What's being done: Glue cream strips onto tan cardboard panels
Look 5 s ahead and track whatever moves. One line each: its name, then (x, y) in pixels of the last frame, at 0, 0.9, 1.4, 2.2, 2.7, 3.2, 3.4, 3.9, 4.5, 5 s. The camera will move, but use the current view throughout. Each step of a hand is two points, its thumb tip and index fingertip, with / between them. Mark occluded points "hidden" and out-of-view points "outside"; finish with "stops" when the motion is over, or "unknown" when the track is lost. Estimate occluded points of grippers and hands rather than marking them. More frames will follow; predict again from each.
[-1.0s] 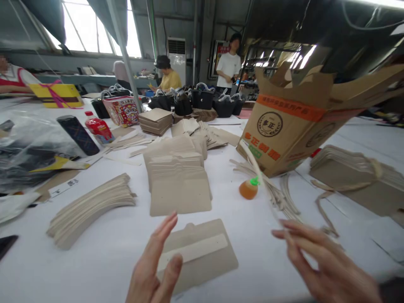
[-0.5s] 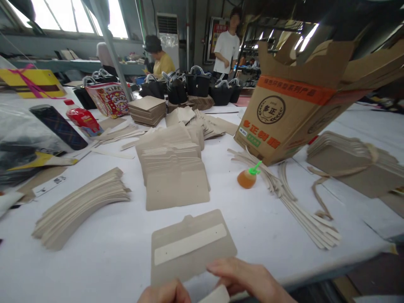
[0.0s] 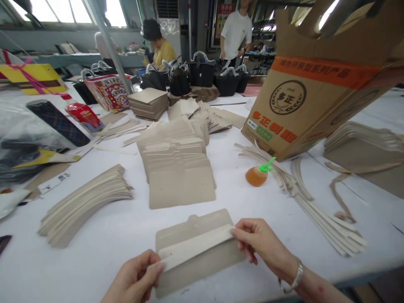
narrow cream strip: (197, 246) (193, 222) (192, 222) (192, 221) (192, 220) (190, 227) (192, 228) stops
right hand: (229, 227)/(237, 241) (221, 210)/(228, 223) (223, 209)/(228, 217) (219, 210)/(227, 220) (219, 210)/(227, 221) (223, 219)/(209, 205) (217, 229)/(198, 228) (237, 214)/(233, 207) (206, 189)/(213, 187) (208, 187)/(213, 189)

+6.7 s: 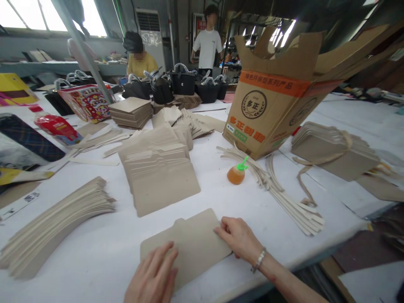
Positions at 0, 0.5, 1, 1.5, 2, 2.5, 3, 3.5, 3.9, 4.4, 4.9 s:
amber glue bottle with green nozzle: (236, 175) (236, 175) (237, 174) (267, 224) (257, 219) (250, 232) (245, 237) (242, 235) (242, 233) stops
right hand: (219, 227)/(225, 237) (234, 205)/(238, 207) (231, 181)/(237, 172) (278, 223)/(269, 207) (265, 220)/(255, 205) (247, 241)/(256, 212) (240, 248)/(249, 217) (237, 245)/(247, 215) (237, 240)/(247, 214) stops

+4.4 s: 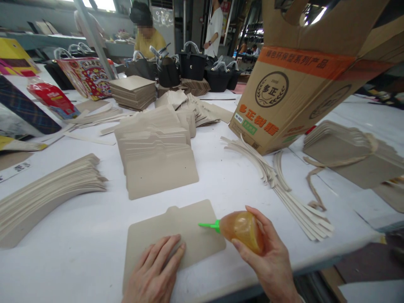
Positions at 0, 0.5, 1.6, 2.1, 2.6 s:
amber glue bottle with green nozzle: (240, 231) (241, 227) (242, 230) (219, 234) (155, 259)
left hand: (169, 263)/(185, 246) (170, 264)/(185, 246) (173, 266)/(184, 248) (154, 300)/(166, 275) outside/(155, 278)
right hand: (236, 238)/(249, 209) (236, 234)/(249, 208) (236, 237)/(249, 210) (224, 229)/(225, 212) (157, 262)/(182, 225)

